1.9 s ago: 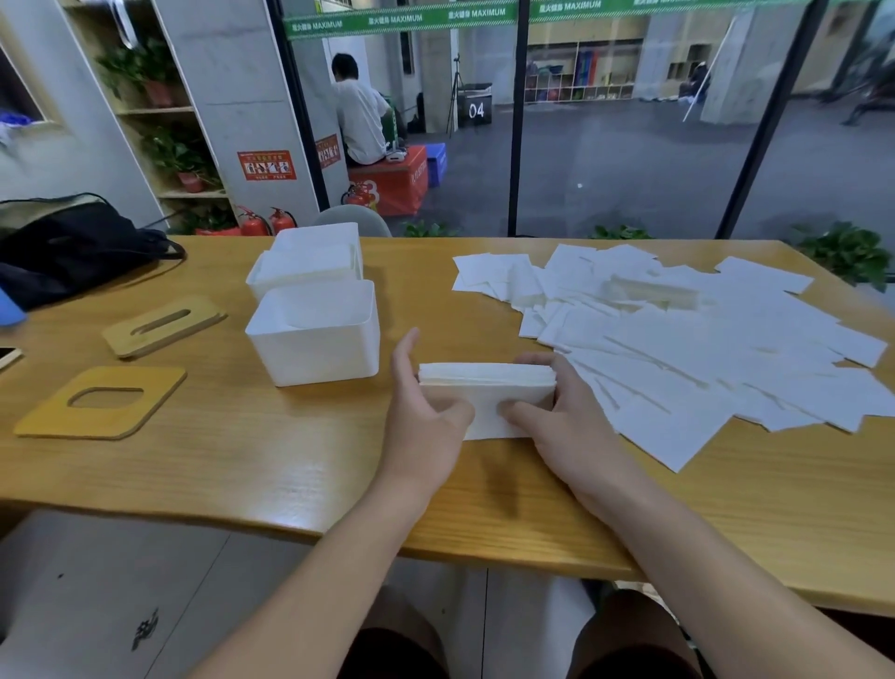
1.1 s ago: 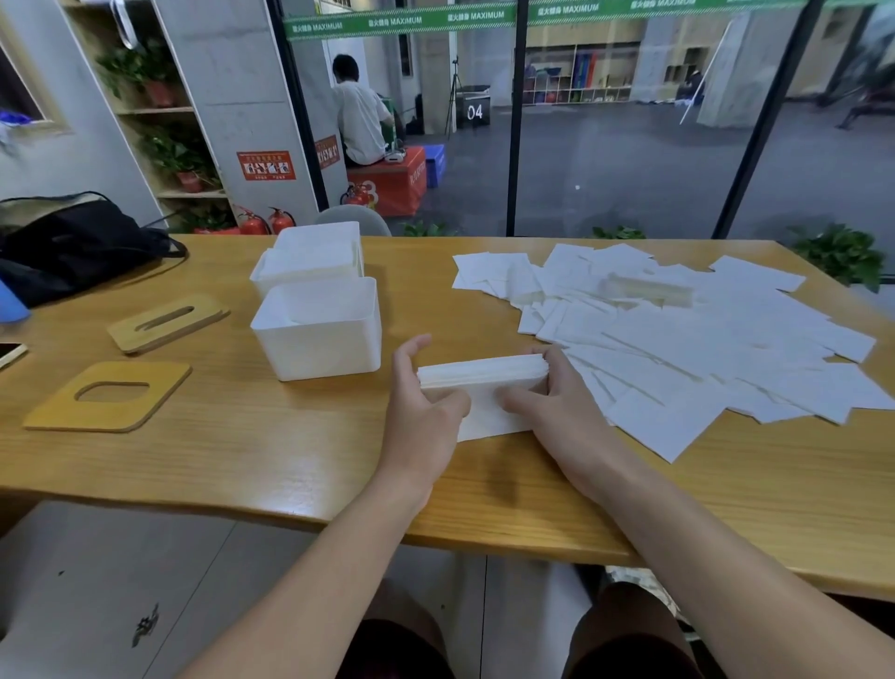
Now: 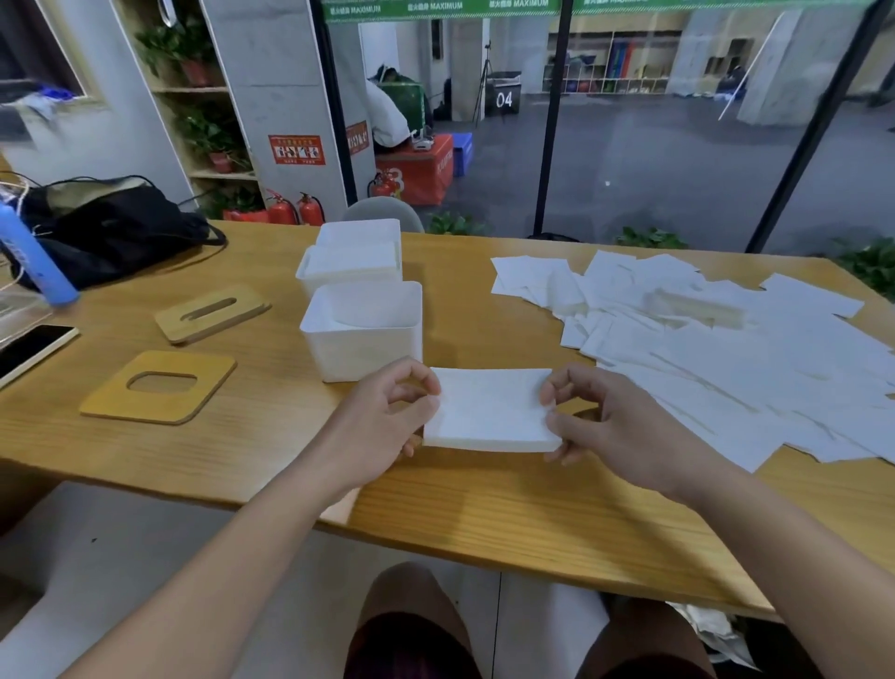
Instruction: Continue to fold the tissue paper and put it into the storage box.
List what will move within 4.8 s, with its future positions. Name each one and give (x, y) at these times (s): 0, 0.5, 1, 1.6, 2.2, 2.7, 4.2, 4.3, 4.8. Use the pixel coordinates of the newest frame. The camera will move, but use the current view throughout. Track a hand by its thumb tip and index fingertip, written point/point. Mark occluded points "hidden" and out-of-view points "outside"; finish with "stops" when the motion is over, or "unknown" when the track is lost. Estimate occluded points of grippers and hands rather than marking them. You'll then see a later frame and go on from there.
thick stack of folded white tissues: (489, 409) (398, 336) (362, 298) (376, 318) (378, 317) (376, 325) (374, 332) stops
left hand: (434, 394)/(439, 393) (352, 328)/(353, 319) (328, 290)/(330, 285) (337, 321)/(347, 319) (352, 320)/(345, 313) (341, 327)/(332, 333) (340, 334)/(340, 335) (341, 337)/(344, 343) (401, 292)/(403, 301)
right hand: (552, 417)/(548, 408) (458, 336)/(453, 316) (387, 287)/(392, 276) (395, 320)/(393, 312) (398, 320)/(413, 318) (412, 323)/(413, 322) (403, 333)/(402, 327) (410, 331)/(406, 330) (412, 282)/(419, 278)

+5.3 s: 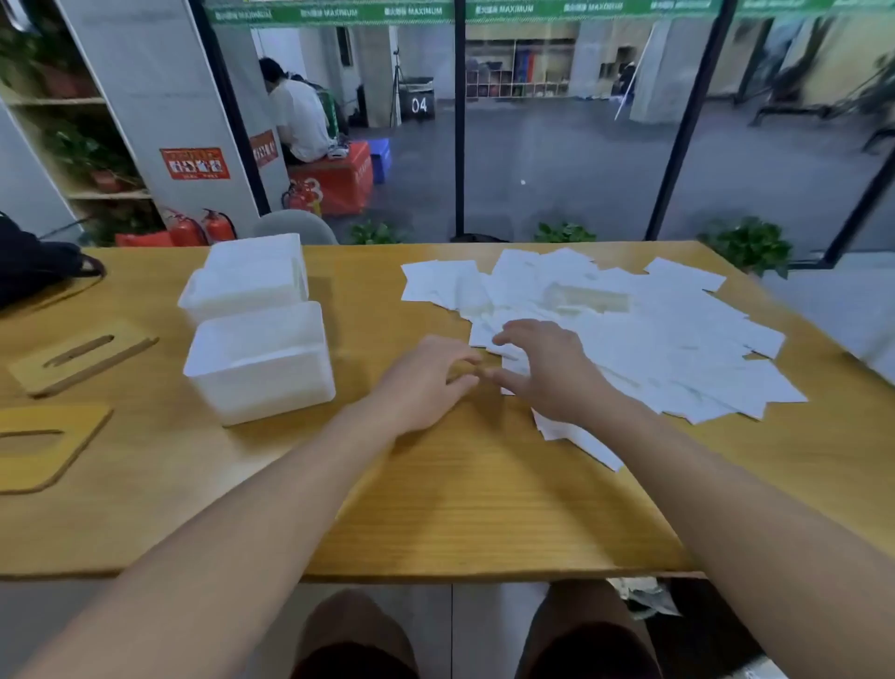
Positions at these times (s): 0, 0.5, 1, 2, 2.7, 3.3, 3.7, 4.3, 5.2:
white tissue sheet: hidden (512, 377) (514, 370) (467, 362) (439, 381) (436, 395) hidden hidden hidden
white tissue sheet: hidden hidden hidden hidden (481, 339) (433, 335) (423, 354) (436, 356) (436, 356)
left hand: (478, 373)/(481, 360) (470, 359)/(475, 356) (465, 352)/(472, 350) (446, 340)/(458, 329) (426, 352)/(429, 338) (410, 323)/(419, 337) (409, 337)/(415, 343) (447, 363)/(452, 353) (445, 356)/(452, 344)
right hand: (485, 371)/(496, 345) (494, 370)/(514, 352) (502, 343)/(509, 341) (480, 354)/(483, 319) (510, 346)/(494, 331) (485, 342)/(482, 340) (467, 364)/(468, 344) (486, 349)/(495, 338) (487, 334)/(490, 342)

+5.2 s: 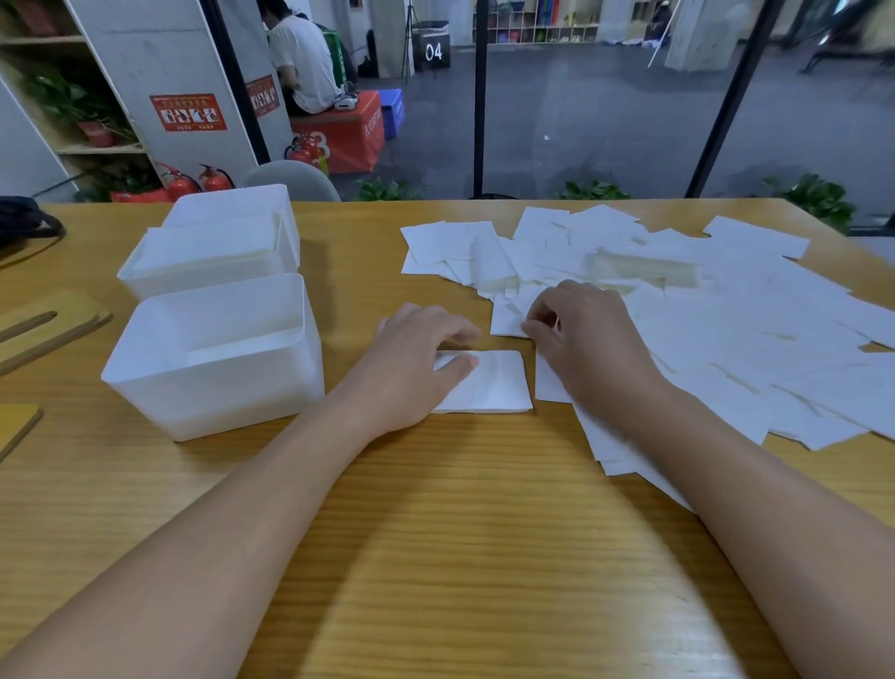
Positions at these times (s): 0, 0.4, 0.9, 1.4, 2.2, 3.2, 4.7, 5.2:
white tissue sheet: (531, 319) (499, 342) (484, 332) (473, 338) (463, 379) (438, 400) hidden hidden
white tissue sheet: hidden hidden hidden hidden (506, 319) (471, 345) (466, 384) (466, 384)
left hand: (474, 350)/(483, 334) (491, 321)/(491, 293) (454, 299)/(466, 291) (429, 301)/(439, 308) (432, 338)/(432, 333) (449, 322)/(455, 290) (427, 343)/(418, 342) (448, 354)/(434, 352)
right hand: (530, 321)/(533, 332) (508, 327)/(493, 328) (538, 306)/(534, 285) (529, 314)/(532, 320) (511, 348)/(513, 331) (488, 384)/(469, 366) (524, 336)/(524, 325) (519, 346)/(528, 329)

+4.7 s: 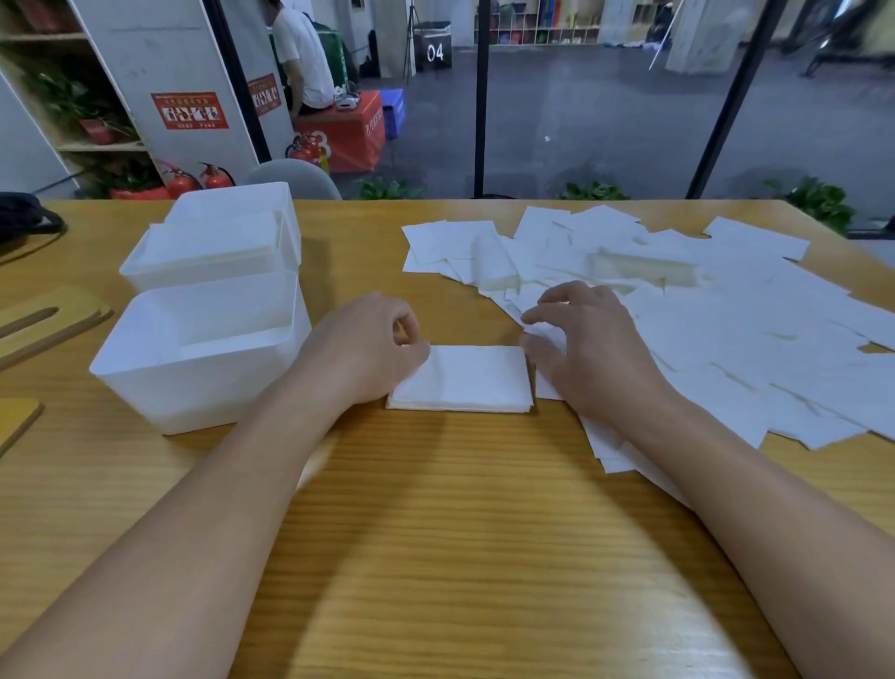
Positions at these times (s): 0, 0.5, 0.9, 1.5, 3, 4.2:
white tissue sheet: hidden hidden hidden (533, 309) (477, 363) (468, 387)
left hand: (428, 340)/(418, 340) (449, 351)/(434, 350) (449, 356)/(436, 355) (449, 366)/(437, 364) (449, 315)/(450, 324) (452, 341)/(452, 343)
right hand: (525, 334)/(524, 323) (520, 344)/(528, 327) (517, 348)/(528, 328) (507, 349)/(514, 325) (525, 327)/(521, 323) (514, 301)/(513, 277)

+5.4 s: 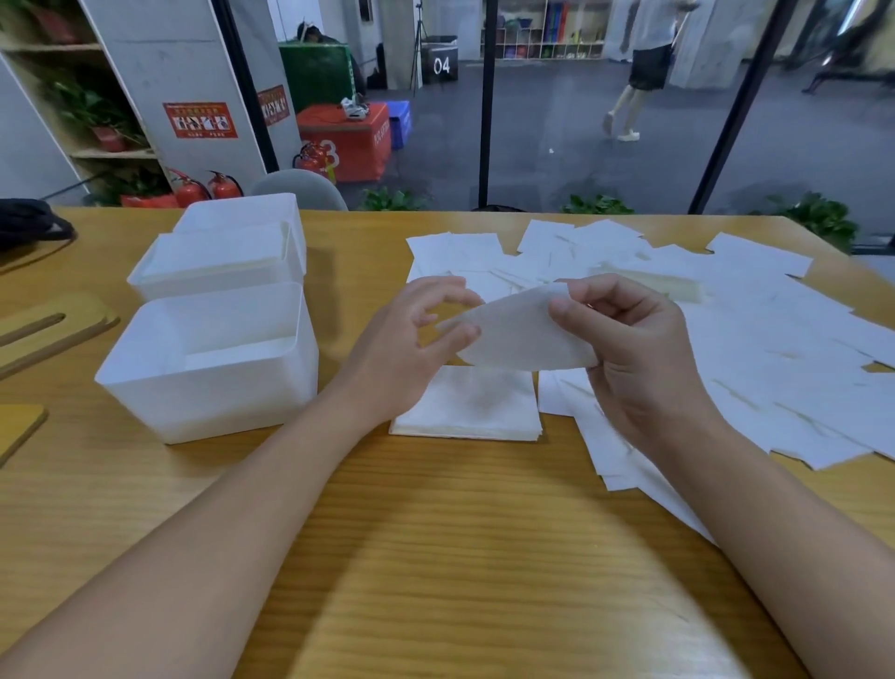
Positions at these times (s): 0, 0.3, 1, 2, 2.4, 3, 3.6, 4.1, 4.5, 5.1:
white tissue sheet: (520, 330) (519, 326) (475, 397) (467, 407) (467, 407) (467, 407) (467, 407) hidden hidden hidden
loose bunch of white tissues: (453, 258) (453, 258) (453, 258) (450, 261) (415, 306) (446, 312) stops
white tissue sheet: hidden hidden hidden hidden hidden (473, 327) (490, 335) (469, 407) stops
white tissue sheet: hidden hidden hidden hidden hidden hidden hidden (497, 324) (497, 324) (459, 334)
left hand: (472, 324)/(481, 307) (462, 309)/(473, 316) (444, 351)/(441, 365) (448, 361)/(440, 362) (448, 366)/(440, 364) (461, 342)/(460, 310) (446, 311)/(454, 325) (441, 358)/(443, 356) (436, 345)/(425, 353) (457, 349)/(462, 313)
right hand: (558, 307)/(566, 306) (555, 311)/(573, 284) (516, 367)/(521, 334) (458, 323)/(471, 321) (490, 348)/(485, 350) (527, 320)/(515, 319) (543, 321)/(536, 321) (531, 385)/(521, 364) (512, 386)/(516, 363) (499, 350)/(482, 332)

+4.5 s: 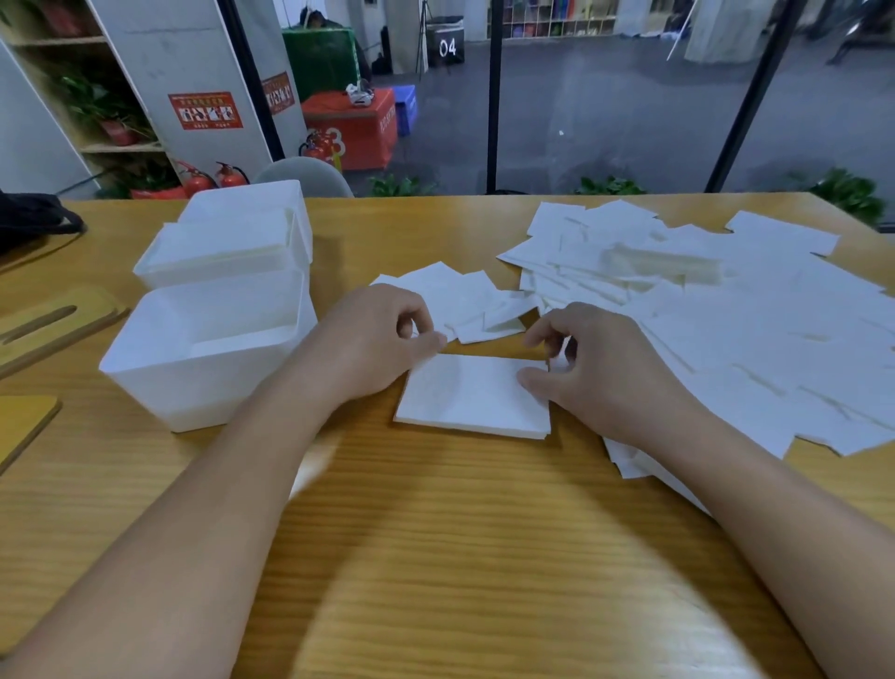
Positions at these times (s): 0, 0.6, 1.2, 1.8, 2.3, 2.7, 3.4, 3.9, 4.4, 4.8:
white tissue sheet: (506, 308) (468, 319) (492, 297) (477, 386) (478, 395) (478, 395) (478, 395) (478, 395) hidden hidden
white tissue sheet: hidden hidden hidden hidden (429, 330) (428, 333) (514, 349) (491, 323) (484, 378) (475, 387)
left hand: (444, 331)/(432, 339) (466, 334)/(470, 297) (439, 287)/(447, 282) (447, 359)/(454, 326) (438, 325)/(441, 323) (410, 323)/(417, 330) (505, 343)/(511, 347) (461, 289)/(467, 267) (444, 358)/(440, 338) (438, 370)/(433, 344)
right hand: (522, 372)/(527, 348) (508, 335)/(491, 317) (547, 301)/(540, 313) (526, 362)/(521, 333) (512, 370)/(516, 361) (505, 379)/(505, 370) (537, 329)/(527, 321) (540, 312)/(529, 278) (532, 353)/(529, 328) (517, 373)/(517, 345)

